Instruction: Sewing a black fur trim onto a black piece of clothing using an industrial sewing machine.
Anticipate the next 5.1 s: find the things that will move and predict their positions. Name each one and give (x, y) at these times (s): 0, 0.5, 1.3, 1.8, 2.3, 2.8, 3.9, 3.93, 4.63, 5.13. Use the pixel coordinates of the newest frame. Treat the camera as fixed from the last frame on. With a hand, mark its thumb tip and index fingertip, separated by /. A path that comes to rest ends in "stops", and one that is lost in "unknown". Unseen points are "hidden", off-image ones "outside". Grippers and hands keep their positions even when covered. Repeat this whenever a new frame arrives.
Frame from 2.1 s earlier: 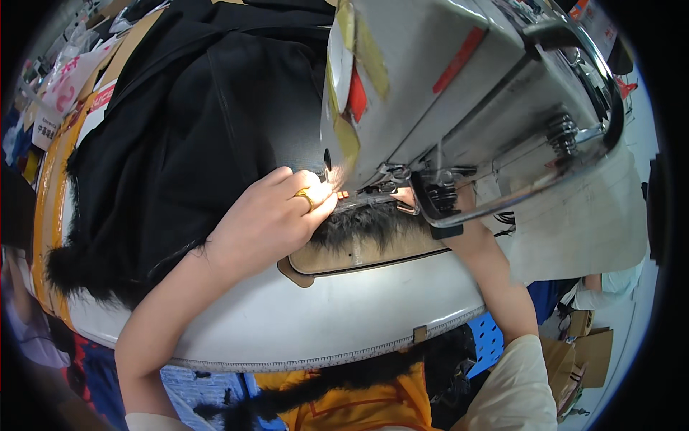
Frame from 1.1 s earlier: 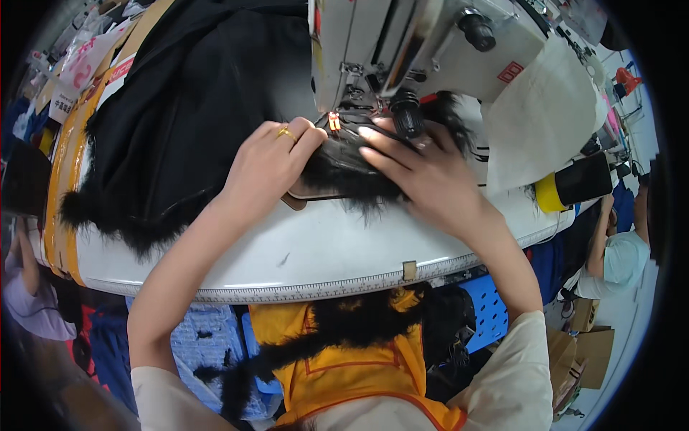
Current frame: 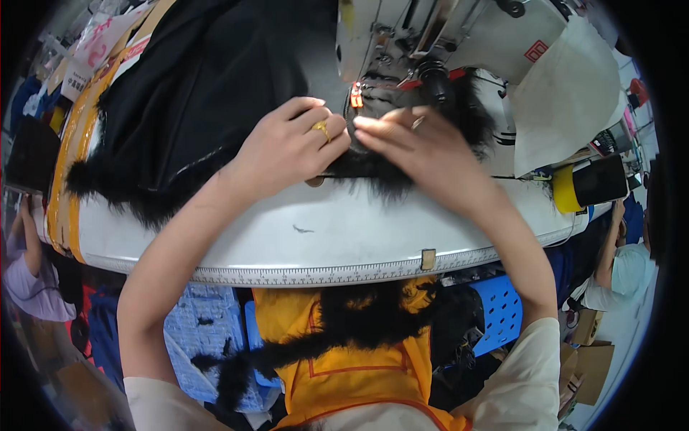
black fur-edged garment: (221, 81) (229, 53) (235, 48) (224, 53) (223, 65) (230, 69) (237, 67) (239, 67) (226, 52) (223, 57)
left hand: (322, 145)/(336, 131) (324, 145)/(344, 131) (335, 128)/(340, 125) (311, 124)/(329, 113) (322, 139)/(343, 106) (310, 160)/(323, 142) (298, 171)/(320, 151) (297, 173)/(318, 153) (316, 118)/(334, 115) (319, 116)/(329, 118)
right hand: (405, 151)/(368, 132) (416, 145)/(398, 137) (423, 133)/(428, 132) (422, 126)/(415, 120) (402, 158)/(358, 126) (398, 180)/(348, 133) (378, 154)/(346, 133) (379, 153)/(346, 132) (404, 134)/(418, 140) (420, 128)/(427, 134)

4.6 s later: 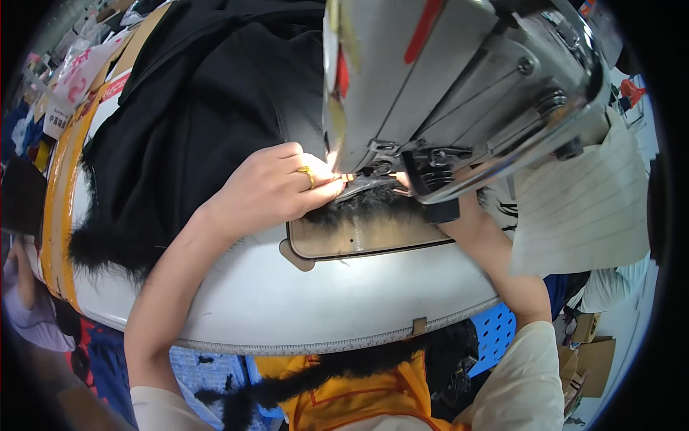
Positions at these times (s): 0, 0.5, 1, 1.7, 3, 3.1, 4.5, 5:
black fur-edged garment: (210, 119) (208, 123) (205, 133) (191, 144) (232, 165) stops
long black fur trim strip: (339, 366) (339, 366) (339, 366) (339, 366) (306, 344) (294, 347) (315, 375) (299, 405)
left hand: (314, 188)/(333, 186) (317, 185)/(328, 187) (306, 219)/(336, 202) (300, 216)/(333, 203) (263, 402)/(257, 384) (257, 404)/(252, 387) (252, 404)/(243, 402) (207, 388)/(197, 379)
right hand: (403, 189)/(417, 195) (419, 182)/(427, 189) (419, 225)/(397, 195) (405, 219)/(379, 195) (434, 347)/(387, 324) (426, 352)/(390, 331) (411, 366)/(396, 348) (358, 386)/(352, 359)

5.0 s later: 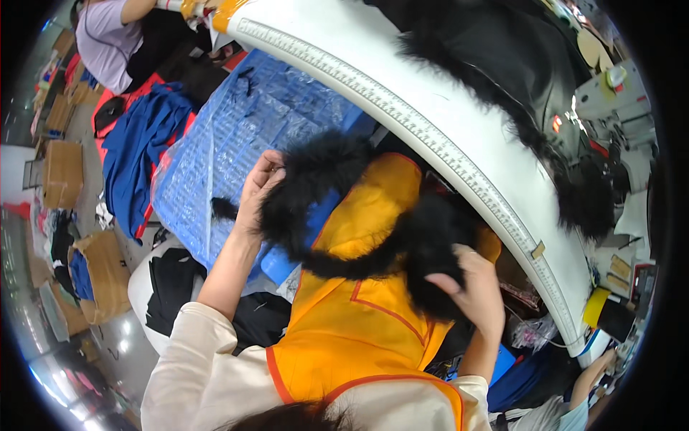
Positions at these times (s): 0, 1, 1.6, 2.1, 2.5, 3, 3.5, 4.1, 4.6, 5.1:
long black fur trim strip: (366, 262) (347, 264) (365, 253) (455, 267) (464, 265) (477, 254) (478, 256) (481, 257) (469, 222) (460, 203)
left hand: (286, 174)/(282, 160) (314, 61)/(311, 0) (258, 123)/(289, 90) (364, 301)/(389, 303) (507, 201)/(528, 180) (524, 148)/(523, 142) (525, 181)/(525, 162) (531, 187)/(527, 176) (512, 175)/(524, 152) (511, 160)/(520, 135)
right hand: (427, 286)/(445, 255) (303, 223)/(311, 173) (421, 288)/(416, 233) (520, 207)/(503, 177) (507, 210)/(485, 205) (542, 204)/(520, 193) (524, 209)/(509, 201) (519, 221)/(496, 213) (534, 195)/(536, 178) (538, 183)/(539, 176)

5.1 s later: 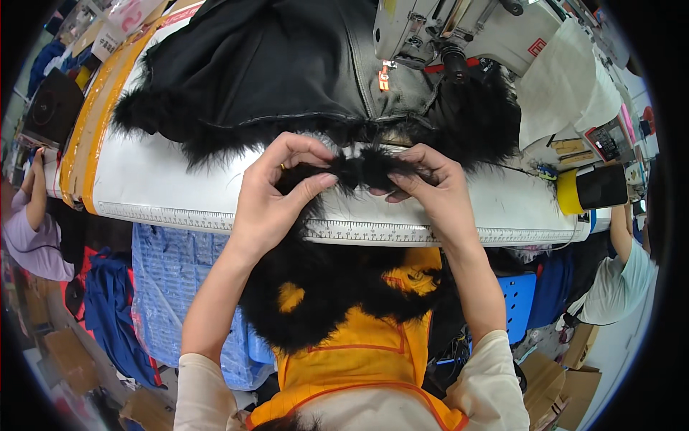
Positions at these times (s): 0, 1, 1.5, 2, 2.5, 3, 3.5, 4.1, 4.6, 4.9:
black fur-edged garment: (274, 70) (272, 58) (271, 56) (268, 53) (268, 62) (271, 77) (272, 62) (277, 39) (277, 44) (271, 44)
long black fur trim strip: (301, 269) (302, 256) (290, 237) (286, 240) (284, 241) (278, 259) (280, 234) (283, 205) (282, 214) (282, 214)
left hand: (334, 184)/(326, 153) (355, 159)/(366, 143) (346, 122)/(343, 109) (350, 118)/(344, 104) (350, 112)/(341, 105) (341, 169)/(344, 150) (350, 120)/(362, 112) (344, 108)/(371, 101) (345, 100)/(366, 95) (343, 99)/(368, 94)
right hand: (389, 171)/(387, 162) (411, 116)/(402, 93) (404, 118)/(398, 103) (404, 119)/(394, 101) (408, 121)/(396, 102) (405, 128)/(390, 107) (398, 132)/(382, 109) (409, 129)/(386, 111) (411, 133)/(389, 112) (396, 132)/(397, 116)

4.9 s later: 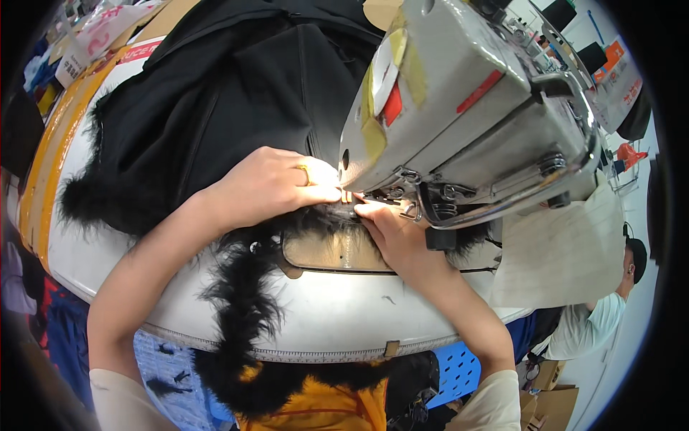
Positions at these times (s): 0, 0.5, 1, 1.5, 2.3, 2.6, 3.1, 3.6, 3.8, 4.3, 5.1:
black fur-edged garment: (231, 113) (241, 130) (240, 134) (244, 132) (247, 139) (238, 142) (223, 102) (236, 113) (233, 109) (229, 109) (226, 124)
long black fur trim strip: (242, 323) (241, 343) (241, 351) (240, 353) (242, 347) (245, 355) (231, 326) (234, 332) (230, 332) (243, 328) (242, 334)
left hand: (308, 200)/(336, 196) (277, 237)/(318, 217) (299, 242)/(324, 219) (323, 256)/(345, 238) (298, 256)/(323, 237) (290, 258)/(315, 238) (303, 217)/(327, 205) (299, 225)/(324, 204) (315, 201)/(334, 191) (312, 206)/(339, 188) (289, 250)/(310, 235)
right hand: (363, 230)/(366, 215) (365, 247)/(348, 216) (369, 233)/(352, 209) (370, 241)/(349, 211) (384, 238)/(353, 220) (381, 240)/(351, 220) (391, 241)/(396, 241) (392, 227)/(390, 224) (390, 215)/(363, 192) (405, 196)/(393, 174) (376, 231)/(350, 209)

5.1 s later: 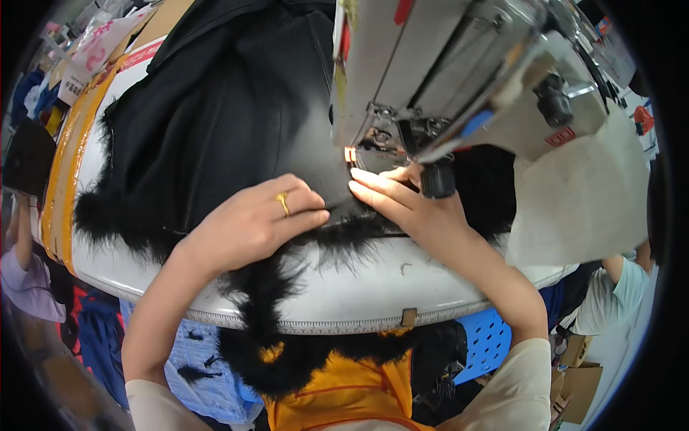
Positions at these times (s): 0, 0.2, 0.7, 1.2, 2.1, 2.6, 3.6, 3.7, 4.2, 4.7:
black fur-edged garment: (226, 113) (229, 100) (232, 97) (229, 94) (234, 91) (226, 89) (234, 98) (232, 102) (240, 91) (229, 78)
long black fur trim strip: (258, 318) (255, 316) (249, 310) (250, 311) (253, 310) (249, 303) (256, 316) (254, 320) (256, 312) (254, 310)
left hand: (301, 230)/(320, 214) (305, 210)/(334, 193) (307, 193)/(330, 183) (301, 186)/(319, 171) (310, 196)/(338, 182) (302, 178)/(327, 162) (286, 189)/(295, 177) (277, 199)/(286, 189) (296, 191)/(316, 173) (303, 178)/(323, 163)
right hand: (391, 205)/(361, 184) (407, 202)/(403, 202) (413, 204)/(402, 191) (413, 189)/(418, 192) (426, 174)/(420, 171) (413, 179)/(413, 181) (400, 186)/(369, 164) (404, 183)/(375, 161) (433, 164)/(420, 150) (445, 158)/(444, 146)

